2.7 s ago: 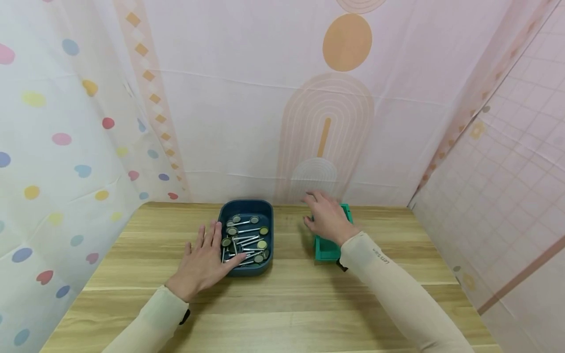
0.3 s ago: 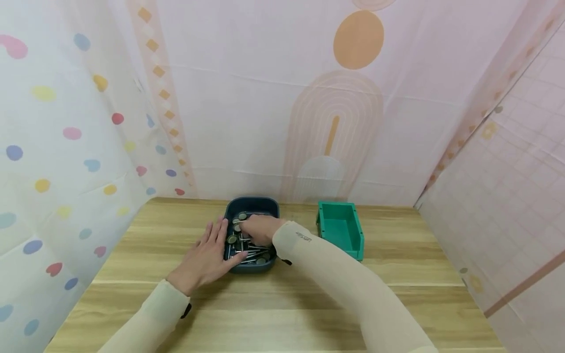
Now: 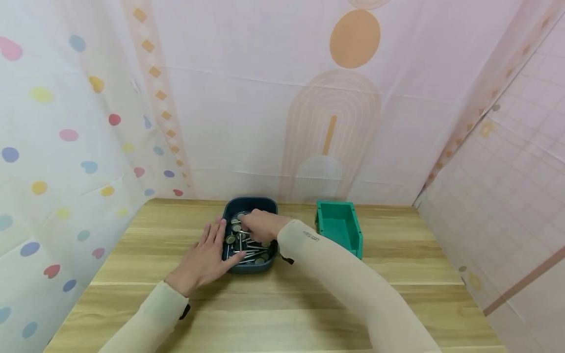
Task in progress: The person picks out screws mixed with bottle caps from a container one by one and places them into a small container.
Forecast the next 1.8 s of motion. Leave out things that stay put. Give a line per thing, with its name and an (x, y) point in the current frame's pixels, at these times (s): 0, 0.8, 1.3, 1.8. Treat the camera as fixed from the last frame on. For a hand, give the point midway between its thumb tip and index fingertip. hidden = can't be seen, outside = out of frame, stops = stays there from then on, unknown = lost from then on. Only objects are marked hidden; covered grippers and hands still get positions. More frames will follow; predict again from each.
long silver screw: hidden (256, 226) (275, 221) (301, 217)
right hand: (235, 232) (243, 225) (261, 221) (283, 214)

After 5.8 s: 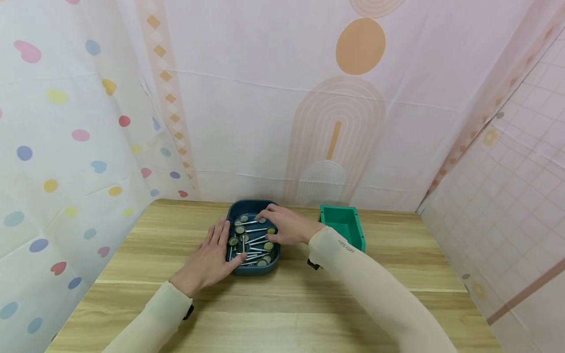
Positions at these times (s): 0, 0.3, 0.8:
right hand: (249, 227) (240, 234) (237, 249)

